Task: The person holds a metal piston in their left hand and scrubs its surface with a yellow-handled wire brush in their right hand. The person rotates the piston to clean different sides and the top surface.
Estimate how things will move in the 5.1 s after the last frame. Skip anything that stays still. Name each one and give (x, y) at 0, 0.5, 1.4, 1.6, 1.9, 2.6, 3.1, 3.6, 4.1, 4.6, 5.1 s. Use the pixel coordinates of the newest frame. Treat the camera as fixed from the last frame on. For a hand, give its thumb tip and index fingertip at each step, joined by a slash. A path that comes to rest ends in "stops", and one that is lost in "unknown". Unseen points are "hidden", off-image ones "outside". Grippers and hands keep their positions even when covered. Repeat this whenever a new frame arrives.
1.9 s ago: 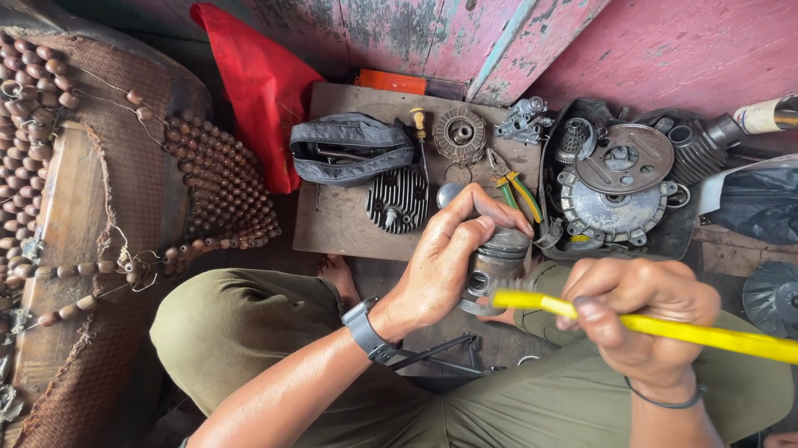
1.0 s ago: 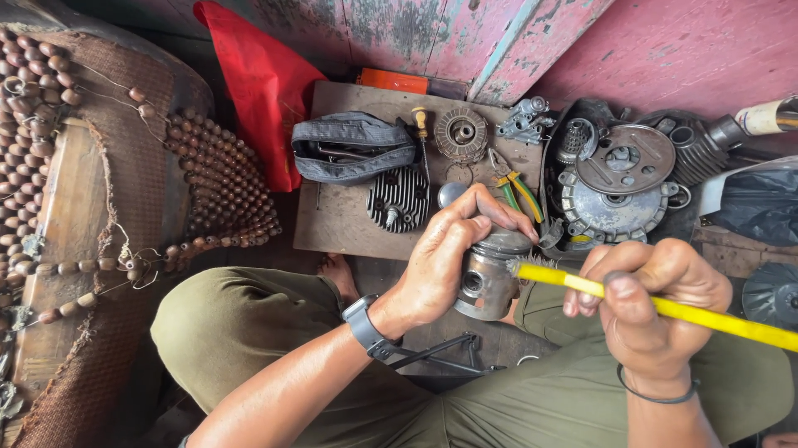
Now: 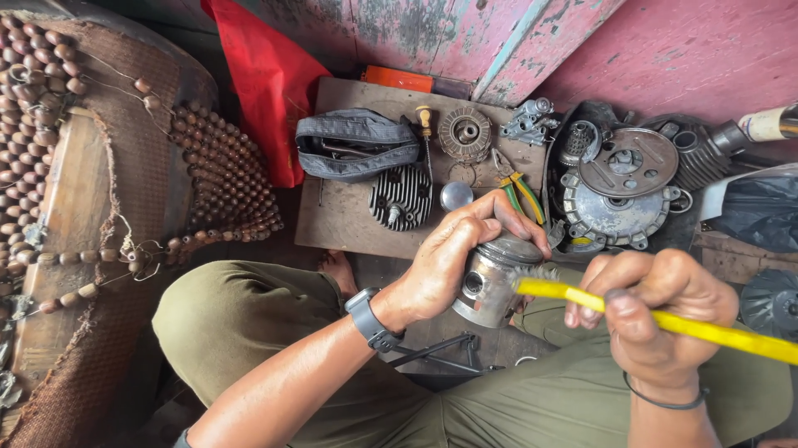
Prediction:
metal piston: (496, 281) (499, 285) (506, 275) (506, 275) (506, 276) (501, 268) (504, 265) (505, 266) (500, 269) (494, 264) (494, 261)
yellow-handled brush: (661, 320) (661, 320) (644, 328) (649, 325) (657, 317) (639, 331) (650, 322) (650, 332) (640, 318) (620, 325) (661, 329)
left hand: (501, 226)/(516, 239) (507, 228)/(524, 246) (502, 223)/(519, 236) (501, 222)/(515, 236) (502, 223)/(517, 237) (498, 214)/(513, 228) (497, 211)/(521, 226) (498, 217)/(520, 228) (500, 212)/(526, 229) (490, 203)/(516, 223) (494, 201)/(509, 224)
right hand: (613, 302)/(644, 313) (616, 314)/(632, 318) (573, 310)/(608, 328) (582, 310)/(606, 322) (599, 298)/(624, 313) (582, 312)/(600, 325) (600, 298)/(629, 311) (582, 316)/(602, 330) (595, 311)/(607, 301) (557, 302)/(562, 276) (587, 281)/(603, 276)

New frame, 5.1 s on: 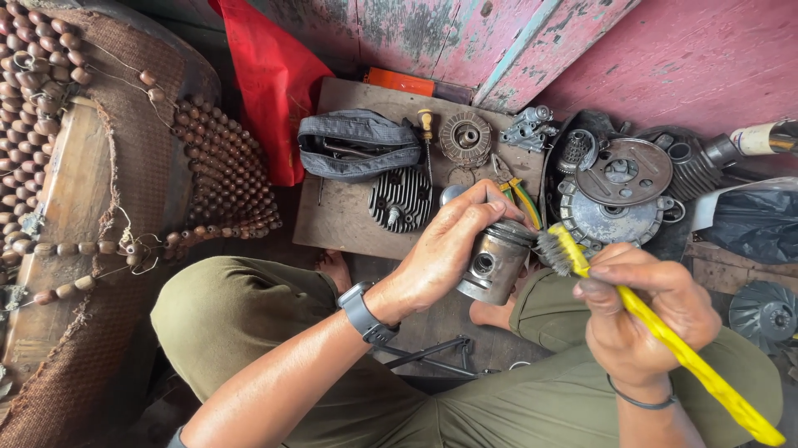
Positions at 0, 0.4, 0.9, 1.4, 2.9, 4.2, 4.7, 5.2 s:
metal piston: (497, 261) (490, 251) (486, 246) (473, 244) stops
yellow-handled brush: (661, 331) (613, 232) (617, 250) (567, 253) (562, 265) (551, 274) stops
left hand: (500, 203)/(514, 225) (487, 193)/(507, 214) (484, 191)/(499, 206) (470, 187)/(492, 204) (477, 199)/(498, 216) (481, 204)/(498, 221) (480, 201)/(495, 216) (476, 200)/(495, 215)
right hand: (590, 283)/(604, 279) (615, 267)/(639, 199) (606, 250)/(613, 230) (585, 253)/(532, 248) (585, 281)/(528, 264) (575, 289)/(516, 268) (581, 284)/(523, 262) (580, 291)/(520, 267)

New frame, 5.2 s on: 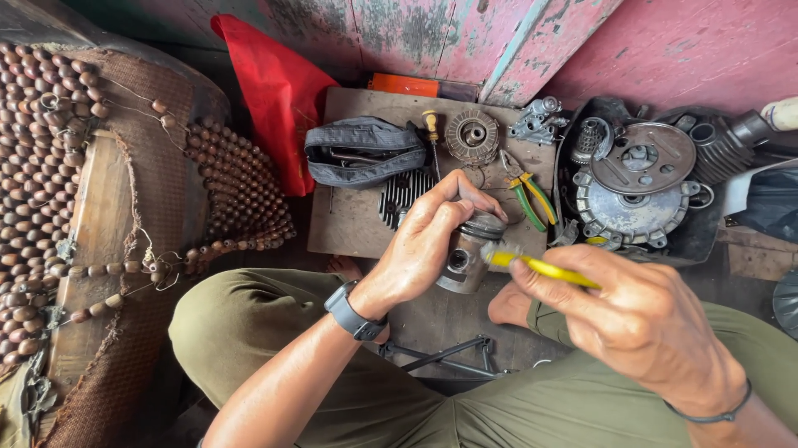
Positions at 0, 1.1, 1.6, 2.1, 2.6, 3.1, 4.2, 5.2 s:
yellow-handled brush: (554, 271) (552, 266) (558, 262) (563, 270) (559, 279) (563, 269) (563, 272) (543, 292)
right hand: (583, 290)/(518, 269) (582, 289)/(516, 261) (584, 280)/(521, 258) (583, 283)/(524, 267) (582, 288)/(520, 277) (581, 280)/(531, 268) (585, 280)/(527, 269) (564, 308)/(514, 302)

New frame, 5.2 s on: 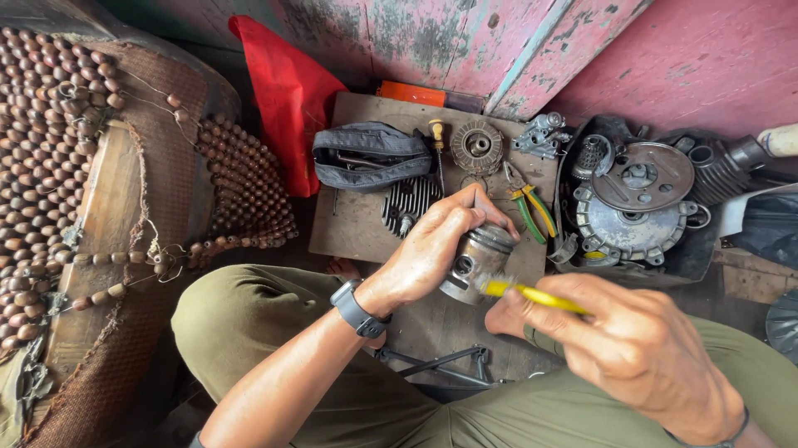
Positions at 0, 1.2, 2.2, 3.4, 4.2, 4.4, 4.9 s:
metal piston: (478, 263) (488, 258) (494, 245) (495, 222) (499, 228) stops
yellow-handled brush: (549, 299) (563, 278) (564, 271) (561, 247) (625, 233) (636, 226) (626, 235)
left hand: (481, 211)/(499, 230) (481, 210)/(502, 227) (473, 227)/(495, 215) (517, 261)/(501, 200) (531, 260)/(520, 211) stops
right hand: (569, 315)/(520, 307) (582, 303)/(525, 272) (588, 297)/(529, 266) (549, 259)/(555, 256) (581, 238)/(589, 240) (591, 226)/(597, 233) (569, 237)/(579, 246)

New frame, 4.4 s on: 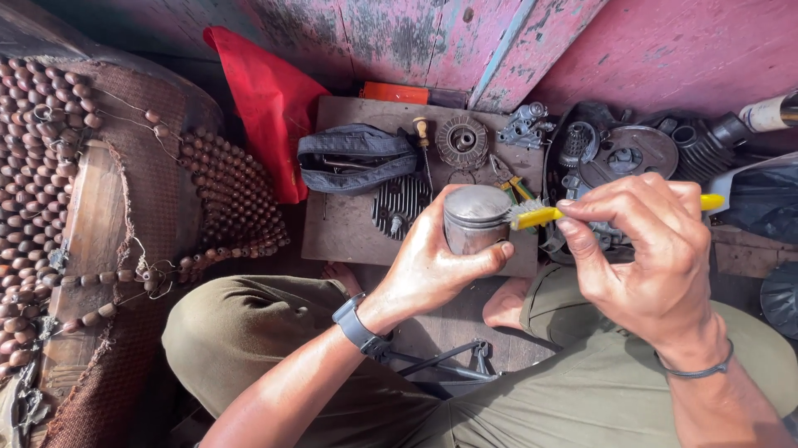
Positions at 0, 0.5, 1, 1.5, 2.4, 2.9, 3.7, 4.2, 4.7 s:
yellow-handled brush: (608, 210) (598, 220) (591, 224) (599, 215) (613, 211) (602, 227) (600, 225) (589, 225) (593, 220)
left hand: (508, 247)/(494, 201) (511, 247)/(493, 200) (507, 247)/(475, 189) (512, 243)/(478, 187) (511, 244)/(478, 188) (505, 259)/(485, 191) (508, 255)/(485, 190) (516, 250)/(490, 197) (505, 253)/(489, 201)
right hand: (565, 213)/(572, 220) (544, 225)/(555, 234) (532, 232)/(544, 237) (549, 222)/(562, 230) (560, 218)/(574, 226) (549, 238)/(554, 240) (543, 235)/(548, 239) (533, 234)/(544, 238) (547, 226)/(561, 231)

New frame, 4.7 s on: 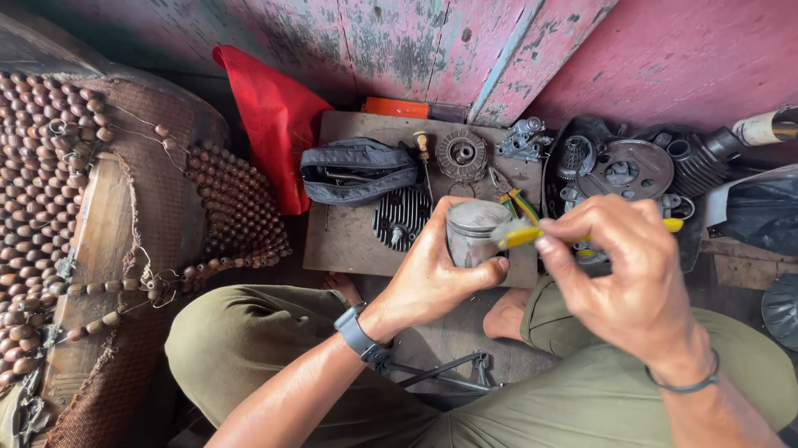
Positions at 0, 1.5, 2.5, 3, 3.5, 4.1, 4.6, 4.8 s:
yellow-handled brush: (586, 231) (578, 233) (577, 231) (589, 226) (596, 225) (589, 226) (601, 218) (589, 224)
right hand: (543, 237)/(555, 242) (534, 241)/(548, 248) (531, 242)/(545, 248) (541, 231)/(554, 239) (551, 229)/(563, 237) (541, 231)/(554, 239) (559, 219)/(567, 228) (542, 230)/(554, 235)

